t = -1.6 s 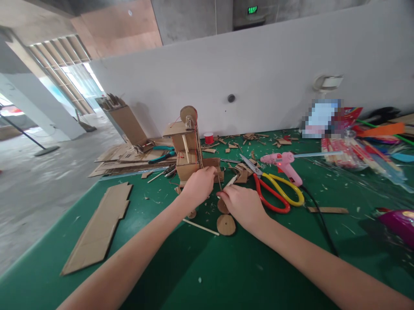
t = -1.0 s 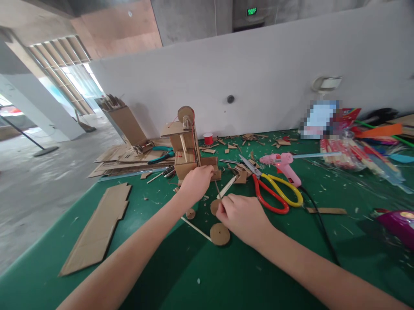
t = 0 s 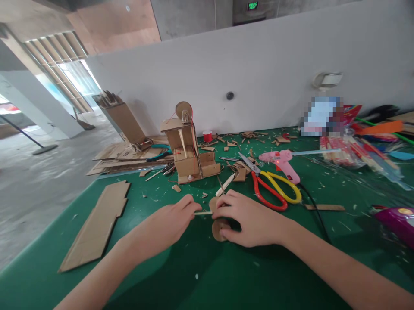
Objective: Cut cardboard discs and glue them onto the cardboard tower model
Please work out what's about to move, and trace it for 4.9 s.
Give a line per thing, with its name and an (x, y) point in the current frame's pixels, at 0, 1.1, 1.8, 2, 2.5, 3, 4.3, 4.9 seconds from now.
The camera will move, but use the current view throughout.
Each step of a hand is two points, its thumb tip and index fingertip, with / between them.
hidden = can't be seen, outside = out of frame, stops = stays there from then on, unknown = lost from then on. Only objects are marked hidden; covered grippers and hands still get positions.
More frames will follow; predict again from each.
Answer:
wooden stick: (201, 214) (210, 196) (208, 198) (208, 198) (193, 187) (186, 188) (197, 192) (198, 196)
large cardboard disc: (221, 229) (214, 191) (211, 192) (209, 194) (192, 186) (181, 187) (193, 194) (197, 193)
small cardboard disc: (189, 211) (189, 211) (189, 211) (189, 211) (189, 211) (188, 211) (203, 183) (201, 189)
left hand: (189, 216)/(196, 216) (206, 202)/(208, 214) (204, 202)/(203, 219) (204, 204)/(205, 216) (190, 193)/(190, 190) (189, 191)/(190, 184) (199, 196)/(196, 208) (200, 196)/(200, 206)
right hand: (222, 233)/(215, 223) (222, 191)/(217, 189) (219, 198)/(210, 188) (218, 199)/(207, 192) (215, 204)/(208, 191) (196, 221)/(191, 215) (206, 184)/(203, 182) (205, 192)/(195, 190)

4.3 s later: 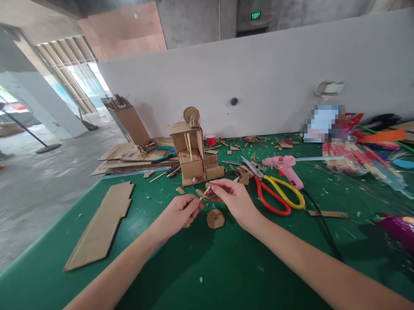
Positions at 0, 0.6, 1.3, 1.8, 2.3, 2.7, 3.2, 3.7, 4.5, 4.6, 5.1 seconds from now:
cardboard tower model: (193, 154) (193, 154) (193, 154) (193, 154) (193, 154) (193, 154) (193, 154) (192, 152) (185, 159) stops
wooden stick: (203, 195) (203, 198) (203, 196) (210, 189) (215, 186) (208, 182) (201, 178) (226, 172) (190, 190) (187, 193) (181, 198)
large cardboard disc: (202, 195) (205, 195) (201, 196) (205, 199) (209, 194) (201, 193) (193, 188) (212, 175) (176, 193) (173, 199) (168, 205)
small cardboard disc: (209, 186) (206, 192) (204, 192) (211, 182) (210, 189) (203, 190) (195, 184) (216, 175) (179, 192) (177, 198) (171, 205)
left hand: (205, 198)/(201, 210) (206, 198)/(205, 208) (201, 192)/(203, 205) (200, 192)/(207, 202) (202, 202)/(206, 206) (201, 198)/(200, 206) (193, 193)/(194, 197) (207, 181)/(212, 177) (171, 196)/(173, 197) (166, 202)/(167, 206) (163, 211)/(163, 217)
right hand: (211, 187)/(209, 185) (210, 194)/(200, 192) (209, 198)/(200, 190) (218, 188)/(213, 181) (215, 195)/(208, 190) (213, 196)/(208, 187) (216, 202)/(208, 199) (213, 200)/(207, 197) (224, 185)/(219, 172) (215, 187)/(209, 169) (201, 192)/(199, 191)

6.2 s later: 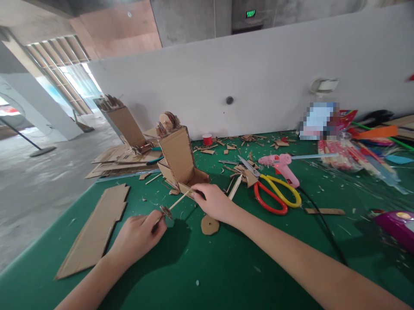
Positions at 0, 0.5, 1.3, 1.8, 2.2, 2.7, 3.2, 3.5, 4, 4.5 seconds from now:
cardboard tower model: (179, 159) (179, 159) (179, 160) (179, 160) (179, 160) (193, 158) (201, 153) stops
wooden stick: (177, 202) (178, 204) (182, 204) (187, 195) (184, 196) (183, 196) (192, 188) (190, 190) (191, 189) (164, 182)
large cardboard disc: (165, 214) (169, 216) (174, 216) (180, 203) (176, 199) (173, 198) (184, 191) (181, 192) (182, 193) (146, 184)
small cardboard disc: (168, 212) (171, 213) (176, 213) (182, 201) (178, 199) (176, 197) (187, 189) (185, 191) (186, 191) (152, 184)
left hand: (160, 218)/(158, 226) (165, 220)/(161, 231) (171, 220)/(168, 227) (178, 207)/(176, 215) (174, 205)/(174, 211) (172, 202)/(175, 201) (189, 194)/(190, 181) (189, 192)/(190, 183) (187, 195)/(188, 181) (157, 194)/(159, 181)
right hand: (193, 193)/(189, 197) (193, 193)/(190, 198) (195, 192)/(193, 197) (195, 195)/(192, 183) (194, 199)/(187, 192) (192, 201)/(191, 197) (200, 191)/(195, 185) (199, 193)/(194, 189) (198, 193)/(192, 189) (201, 192)/(195, 186)

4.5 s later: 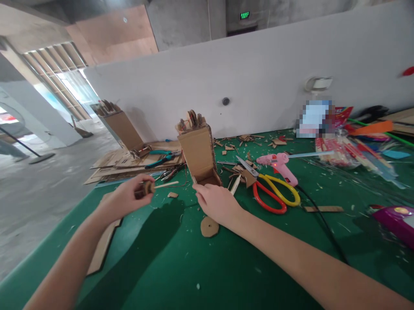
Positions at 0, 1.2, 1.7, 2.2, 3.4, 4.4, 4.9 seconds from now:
wooden stick: (163, 185) (206, 180) (201, 174) (202, 178) stops
large cardboard disc: (145, 189) (195, 194) (190, 189) (193, 194) (196, 194) stops
small cardboard disc: (150, 188) (198, 190) (193, 185) (196, 191) (198, 191) stops
pink hot glue gun: (278, 161) (276, 158) (264, 180) (241, 207) (238, 204) stops
left hand: (156, 198)/(157, 185) (198, 199)/(202, 193) (191, 195)/(189, 191) (196, 199)/(197, 197) (196, 199)/(196, 208) (197, 200)/(198, 208) (197, 198)/(197, 213)
right hand: (200, 194)/(194, 189) (275, 168)/(278, 170) (253, 193)/(253, 202) (232, 219)/(232, 221) (230, 217)/(247, 236) stops

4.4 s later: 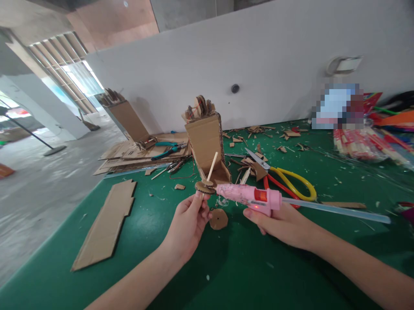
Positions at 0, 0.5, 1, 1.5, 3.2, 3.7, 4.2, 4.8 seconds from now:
wooden stick: (212, 169) (211, 170) (208, 170) (211, 169) (201, 175) (214, 168) (212, 168) (216, 170)
large cardboard disc: (206, 188) (206, 189) (205, 190) (207, 189) (201, 198) (203, 185) (202, 184) (204, 187)
small cardboard disc: (208, 183) (208, 185) (206, 186) (208, 185) (202, 193) (205, 181) (204, 180) (206, 183)
pink hot glue gun: (254, 197) (255, 197) (257, 196) (258, 196) (258, 199) (305, 142) (295, 152) (295, 152)
left hand: (207, 192)/(207, 200) (207, 190)/(207, 205) (211, 195)/(207, 207) (208, 192)/(207, 207) (213, 207)/(194, 224) (197, 184)/(197, 201) (201, 187)/(197, 198) (204, 190)/(202, 194)
right hand: (243, 211)/(262, 231) (243, 212)/(261, 232) (245, 210)/(244, 216) (245, 211)/(254, 221) (245, 214)/(243, 221) (296, 153)/(301, 157) unknown

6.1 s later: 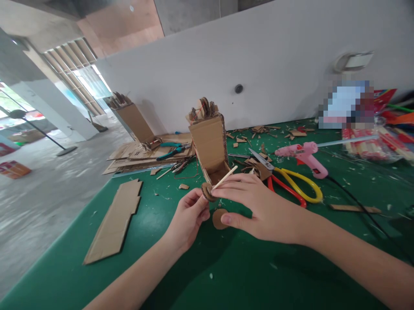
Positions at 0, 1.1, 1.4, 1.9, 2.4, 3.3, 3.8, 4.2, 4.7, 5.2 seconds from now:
wooden stick: (223, 179) (188, 186) (197, 186) (202, 188) (205, 189) (214, 181) stops
large cardboard disc: (208, 193) (174, 186) (184, 187) (189, 193) (191, 197) (201, 189) (204, 187) (204, 185) (202, 185) (201, 186)
small cardboard disc: (211, 190) (176, 186) (187, 187) (192, 192) (194, 196) (203, 188) (207, 185) (207, 185) (205, 184) (203, 185)
left hand: (211, 194)/(209, 195) (175, 186)/(172, 191) (184, 187)/(181, 194) (187, 193)/(186, 201) (190, 197)/(187, 208) (198, 190)/(198, 198) (201, 188)/(201, 197) (200, 187)/(200, 197) (198, 187)/(195, 196) (197, 188)/(195, 198)
right hand: (222, 220)/(209, 196) (230, 184)/(225, 176) (213, 184)/(214, 185) (219, 185)/(217, 187) (219, 185)/(217, 189) (234, 165)/(230, 162) (233, 172)/(230, 171) (231, 174)/(224, 172) (229, 179)/(221, 173) (229, 179)/(221, 172)

